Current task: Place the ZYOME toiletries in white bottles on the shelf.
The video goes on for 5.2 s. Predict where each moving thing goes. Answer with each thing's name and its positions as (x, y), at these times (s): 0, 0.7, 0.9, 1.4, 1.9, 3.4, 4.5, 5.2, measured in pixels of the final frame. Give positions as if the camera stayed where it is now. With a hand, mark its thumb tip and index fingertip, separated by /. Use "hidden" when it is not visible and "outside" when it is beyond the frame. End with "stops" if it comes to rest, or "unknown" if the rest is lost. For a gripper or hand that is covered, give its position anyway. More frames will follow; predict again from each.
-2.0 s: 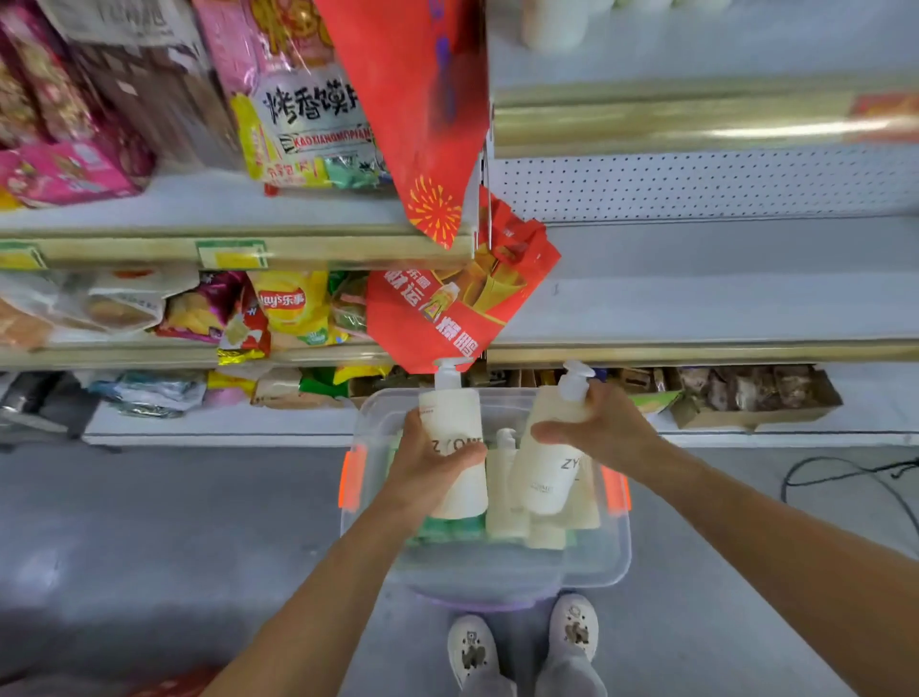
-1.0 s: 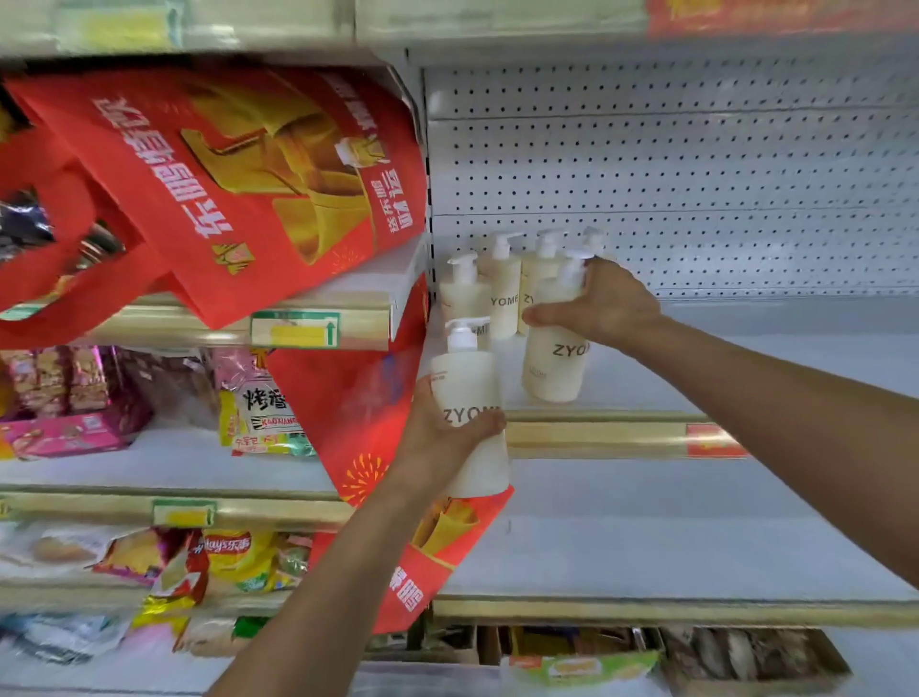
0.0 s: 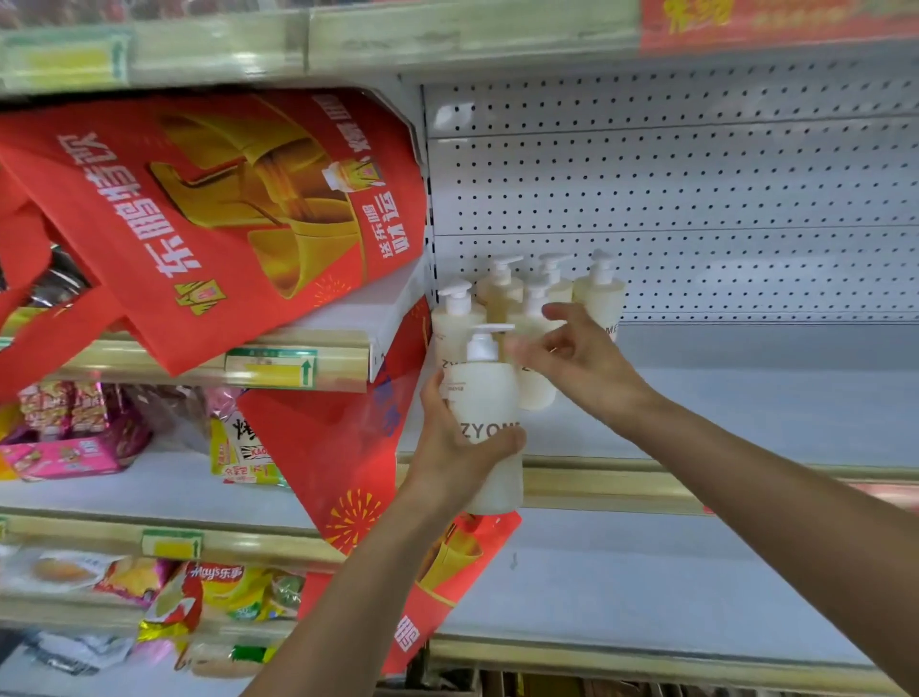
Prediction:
white ZYOME pump bottle: (485, 428) (620, 363) (618, 354) (613, 351) stops
white ZYOME pump bottle: hidden hidden hidden hidden hidden outside (409, 689) (436, 390)
white ZYOME pump bottle: hidden hidden hidden hidden hidden outside outside (380, 532)
left hand: (525, 436)/(458, 364) (551, 334)/(531, 283) (547, 347)/(534, 275) (556, 342)/(533, 271) (477, 513)/(466, 432) outside (341, 558)/(348, 539) (376, 419)/(376, 412)
right hand: (507, 339)/(541, 305) (606, 348)/(621, 315) (604, 340)/(620, 307) (604, 347)/(627, 304) (570, 474)/(578, 425) outside (448, 542)/(451, 551) (438, 332)/(435, 328)

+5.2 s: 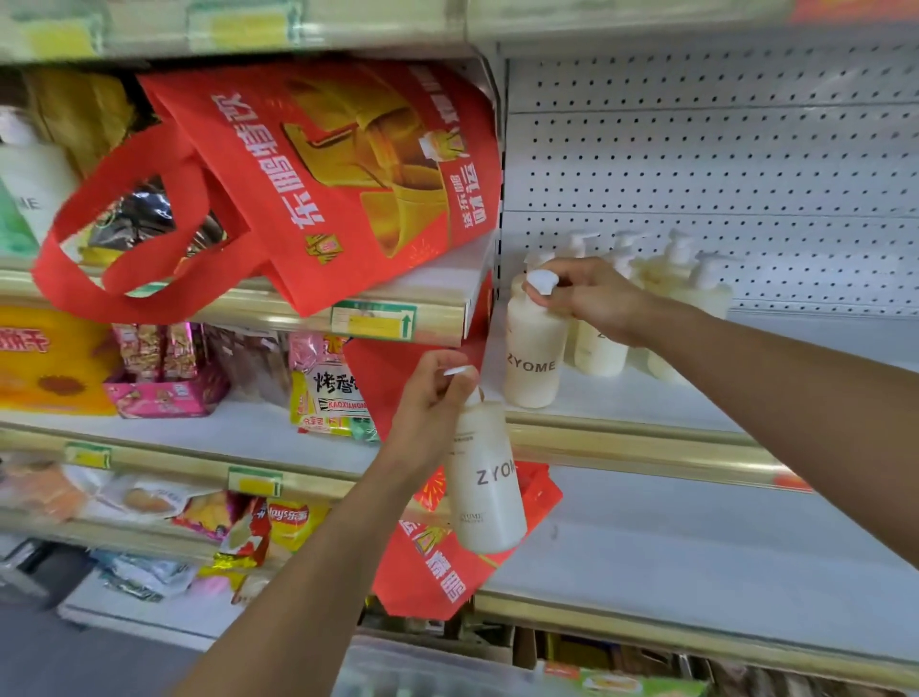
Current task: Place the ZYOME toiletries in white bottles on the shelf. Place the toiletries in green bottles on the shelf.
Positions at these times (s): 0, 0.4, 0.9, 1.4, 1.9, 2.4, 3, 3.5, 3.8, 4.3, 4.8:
white ZYOME pump bottle: (534, 346) (536, 346) (556, 284) (541, 347) (537, 348) stops
white ZYOME pump bottle: (482, 469) (496, 462) (585, 396) (629, 352) (618, 352) stops
left hand: (472, 371)/(472, 366) (486, 364)/(486, 359) (586, 304)/(587, 284) (575, 331)/(528, 257) (559, 330)/(527, 260) (521, 524)/(513, 481) outside outside outside outside outside
right hand: (531, 296)/(525, 292) (532, 298)/(525, 272) (563, 431)/(559, 373) (594, 372)/(639, 327) (588, 376)/(629, 331) (593, 537)/(603, 494) outside outside outside outside outside

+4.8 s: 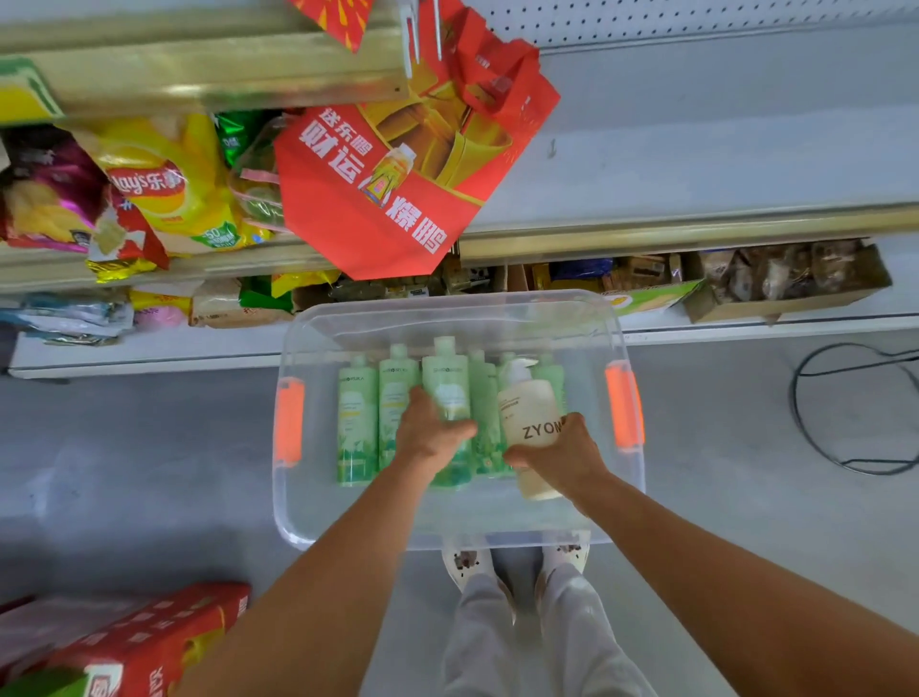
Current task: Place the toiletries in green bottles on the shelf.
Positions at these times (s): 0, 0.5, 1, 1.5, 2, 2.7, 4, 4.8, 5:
white ZYOME pump bottle: (533, 434) (621, 335) outside hidden outside outside stops
green toiletry bottle: (448, 410) (469, 305) outside outside outside hidden outside hidden hidden
left hand: (475, 428)/(432, 393) (523, 337)/(472, 269) outside unknown
right hand: (506, 457)/(549, 428) (554, 374)/(642, 297) outside unknown

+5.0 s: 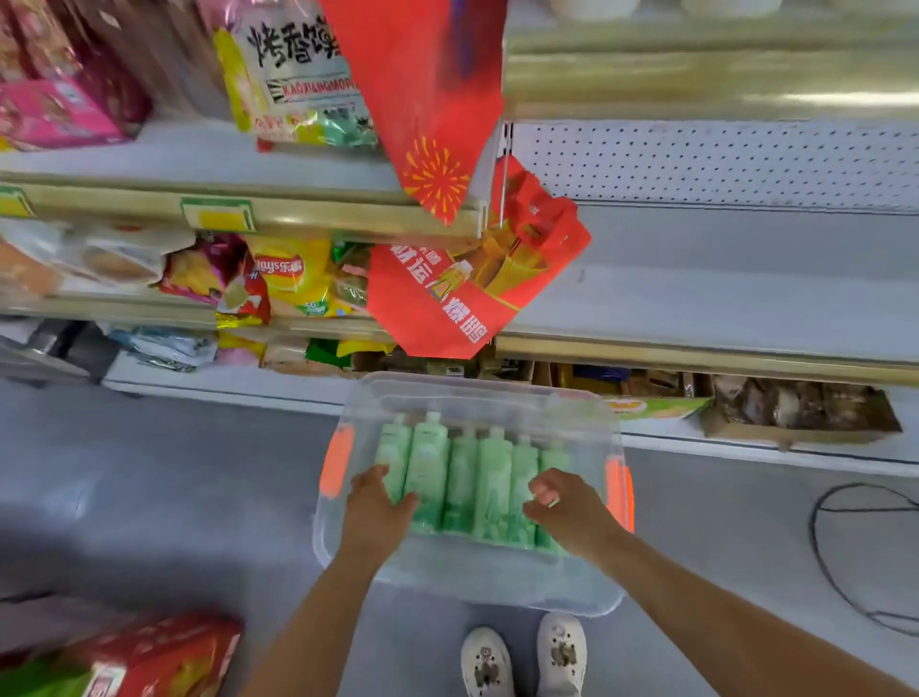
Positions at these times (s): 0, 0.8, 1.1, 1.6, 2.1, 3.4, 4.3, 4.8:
green toiletry bottle: (427, 471) (436, 458) (453, 464) (601, 456) outside outside outside outside
green toiletry bottle: (391, 460) (410, 469) (424, 478) (513, 421) (916, 214) outside outside outside
left hand: (414, 496)/(385, 471) (428, 485)/(401, 484) (438, 489)/(432, 498) (554, 436)/(540, 410) outside outside outside outside
right hand: (529, 506)/(529, 493) (419, 483)/(454, 480) (444, 478)/(467, 473) (553, 464)/(577, 418) outside outside outside outside

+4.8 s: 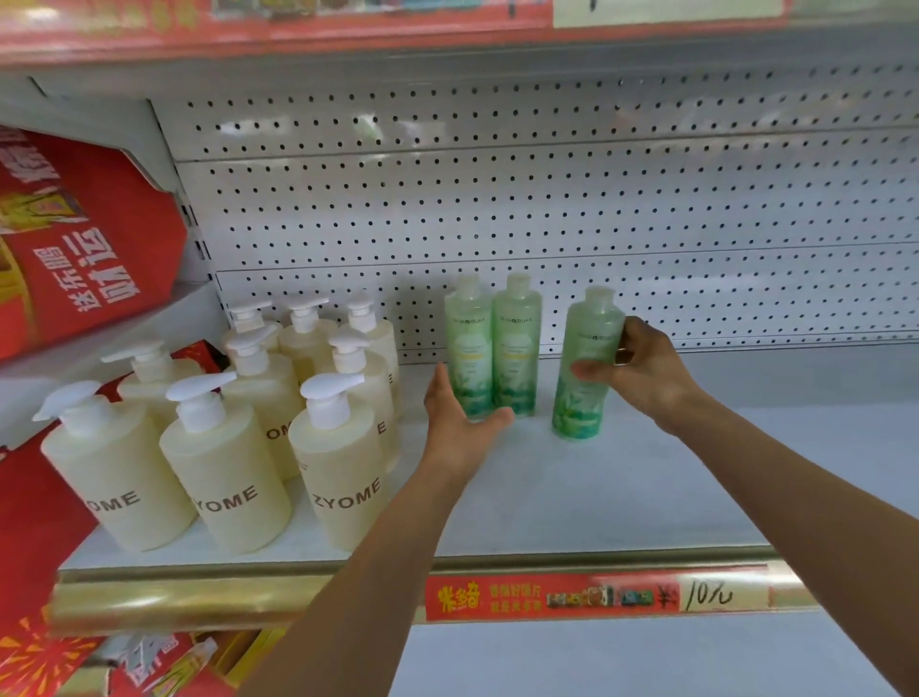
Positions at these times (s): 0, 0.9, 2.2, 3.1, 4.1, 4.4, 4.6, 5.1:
green toiletry bottle: (587, 364) (563, 346) hidden hidden hidden (570, 331) stops
green toiletry bottle: outside outside outside outside outside outside outside (478, 494)
green toiletry bottle: outside outside outside outside outside outside outside (282, 618)
left hand: (511, 410)/(445, 359) (502, 423)/(466, 363) outside outside outside outside outside outside/(292, 625)
right hand: (572, 369)/(592, 339) (562, 381)/(583, 346) outside outside outside outside outside (414, 568)/(492, 497)

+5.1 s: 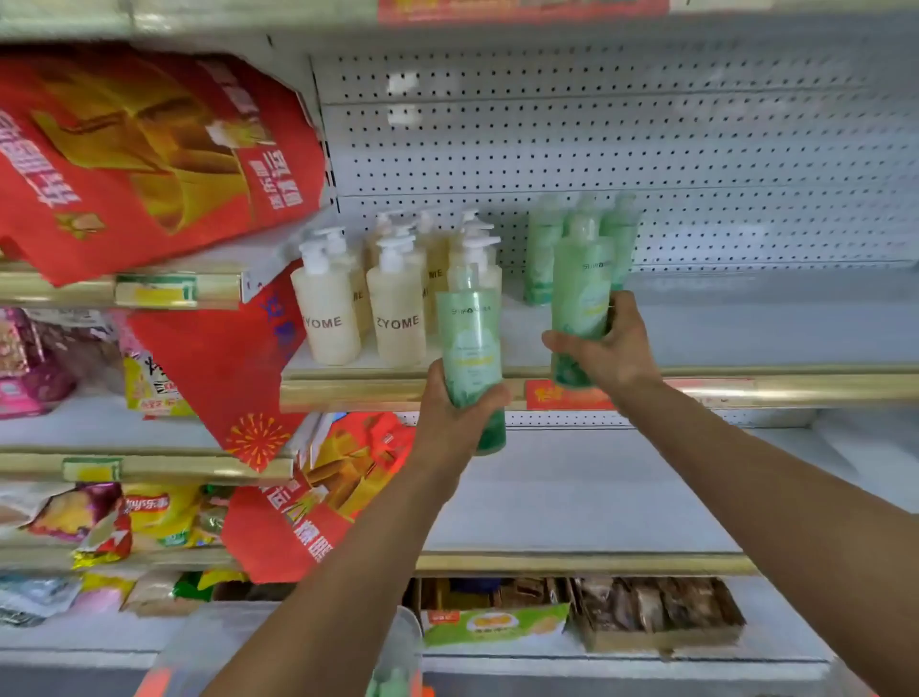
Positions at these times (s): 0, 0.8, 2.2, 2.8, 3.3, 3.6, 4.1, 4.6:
green toiletry bottle: (580, 299) (559, 284) (544, 270) (534, 273) (532, 263) (532, 263) hidden hidden
green toiletry bottle: (471, 356) (504, 320) (604, 261) (592, 265) (589, 267) (589, 267) hidden hidden
left hand: (512, 386)/(478, 359) (546, 343)/(512, 323) (558, 250)/(553, 188) (530, 260)/(541, 213) (554, 296)/(551, 235) (419, 439)/(410, 379) (227, 657)/(222, 617) outside
right hand: (544, 336)/(589, 301) (546, 326)/(569, 295) (591, 260)/(601, 231) (582, 263)/(598, 240) (599, 298)/(611, 258) (505, 409)/(516, 365) (308, 656)/(321, 617) outside

